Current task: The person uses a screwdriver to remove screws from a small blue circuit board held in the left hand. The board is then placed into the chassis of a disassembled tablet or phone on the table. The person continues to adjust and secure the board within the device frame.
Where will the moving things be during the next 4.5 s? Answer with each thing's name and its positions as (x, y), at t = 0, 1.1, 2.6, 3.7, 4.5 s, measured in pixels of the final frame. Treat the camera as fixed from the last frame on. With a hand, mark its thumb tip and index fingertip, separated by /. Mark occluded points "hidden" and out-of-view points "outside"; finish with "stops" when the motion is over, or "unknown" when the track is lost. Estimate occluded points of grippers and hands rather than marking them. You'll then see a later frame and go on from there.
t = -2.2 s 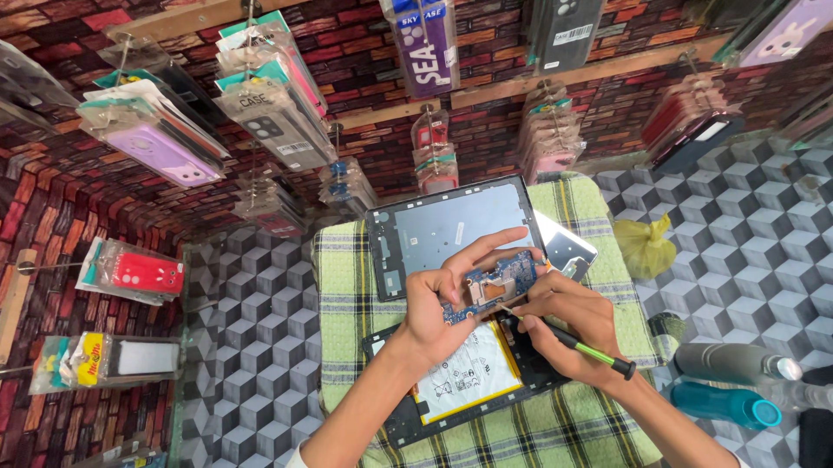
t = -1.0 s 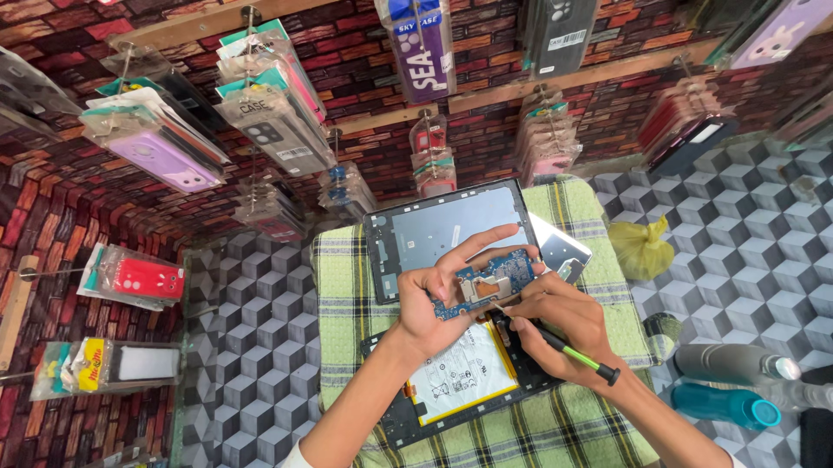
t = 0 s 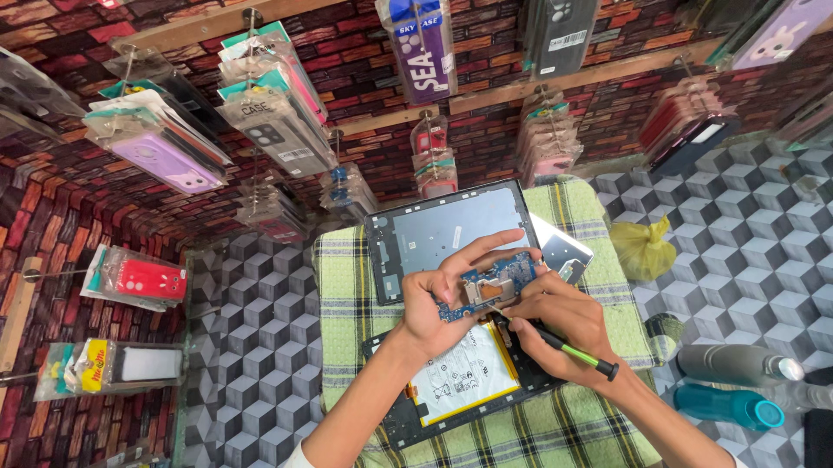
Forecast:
green and black screwdriver: (557, 343) (554, 345) (567, 342) (567, 332) (579, 326)
right hand: (514, 320)/(512, 310) (516, 325)/(512, 315) (529, 314)/(525, 307) (532, 302)/(528, 289) (543, 293)/(542, 287)

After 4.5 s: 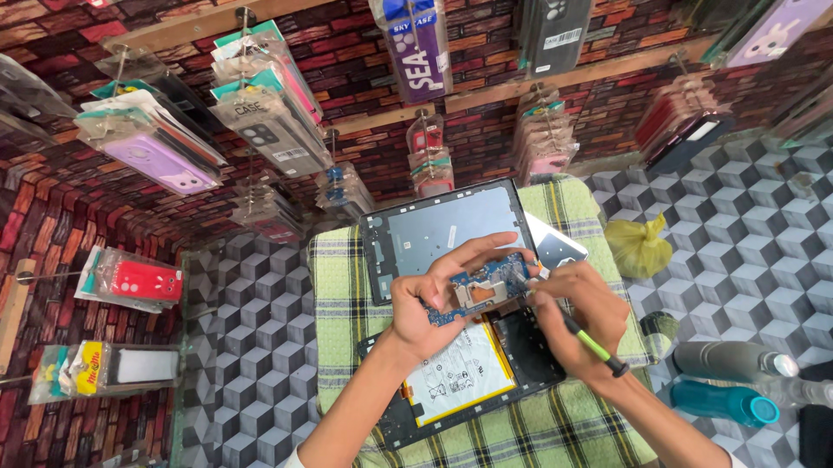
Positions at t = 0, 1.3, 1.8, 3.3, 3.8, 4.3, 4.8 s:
left hand: (425, 297)/(516, 236) (413, 295)/(498, 224) (413, 292)/(497, 224) (415, 299)/(503, 231) (421, 303)/(512, 239) stops
right hand: (540, 295)/(540, 288) (546, 294)/(544, 286) (545, 296)/(543, 291) (536, 305)/(534, 296) (527, 298)/(533, 285) (522, 303)/(529, 289) (521, 307)/(528, 294)

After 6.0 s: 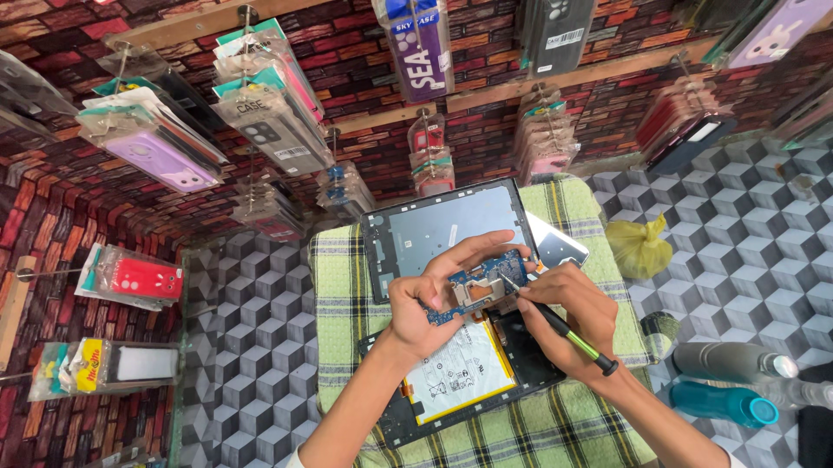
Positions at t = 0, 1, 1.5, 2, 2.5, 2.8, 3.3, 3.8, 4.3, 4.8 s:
green and black screwdriver: (561, 326) (556, 333) (555, 333) (555, 327) (553, 323) (554, 324) (534, 331) (535, 330) (532, 338) (534, 339)
left hand: (426, 298)/(511, 235) (427, 302)/(514, 238) (425, 301)/(516, 240) (425, 301)/(516, 240) (424, 300)/(513, 238) (425, 303)/(517, 239) (430, 309)/(520, 245) (433, 307)/(522, 245) (419, 292)/(493, 216) (417, 289)/(491, 215)
right hand: (523, 300)/(530, 294) (516, 310)/(523, 302) (516, 310)/(532, 299) (513, 306)/(527, 300) (528, 308)/(533, 292) (529, 303)/(532, 296) (508, 322)/(511, 301) stops

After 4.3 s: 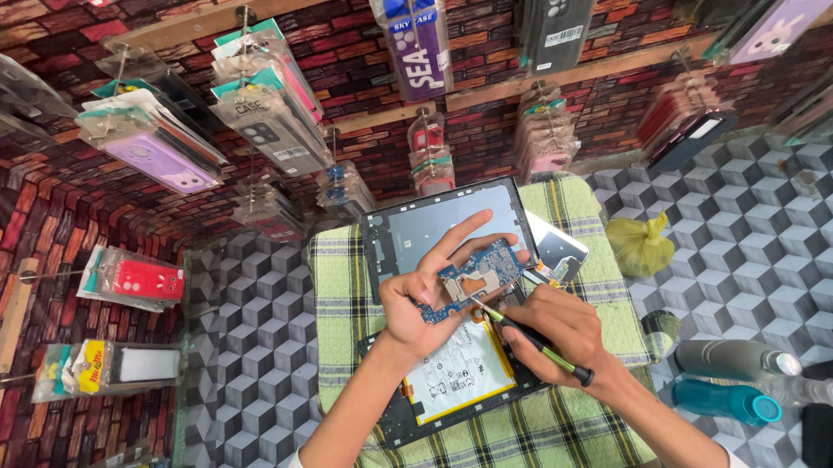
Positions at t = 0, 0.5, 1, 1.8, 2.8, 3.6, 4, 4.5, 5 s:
green and black screwdriver: (531, 337) (533, 338) (507, 341) (517, 346) (522, 352) (546, 333) (554, 319) stops
left hand: (416, 292)/(491, 215) (415, 288)/(489, 214) (414, 283)/(496, 239) (417, 280)/(496, 239) (421, 289)/(495, 239) (417, 288)/(490, 233) (424, 298)/(502, 239) stops
right hand: (508, 327)/(507, 310) (509, 324)/(508, 307) (494, 325)/(496, 310) (499, 318)/(502, 303) (507, 322)/(507, 306) (523, 308)/(520, 296) (528, 297)/(523, 288) stops

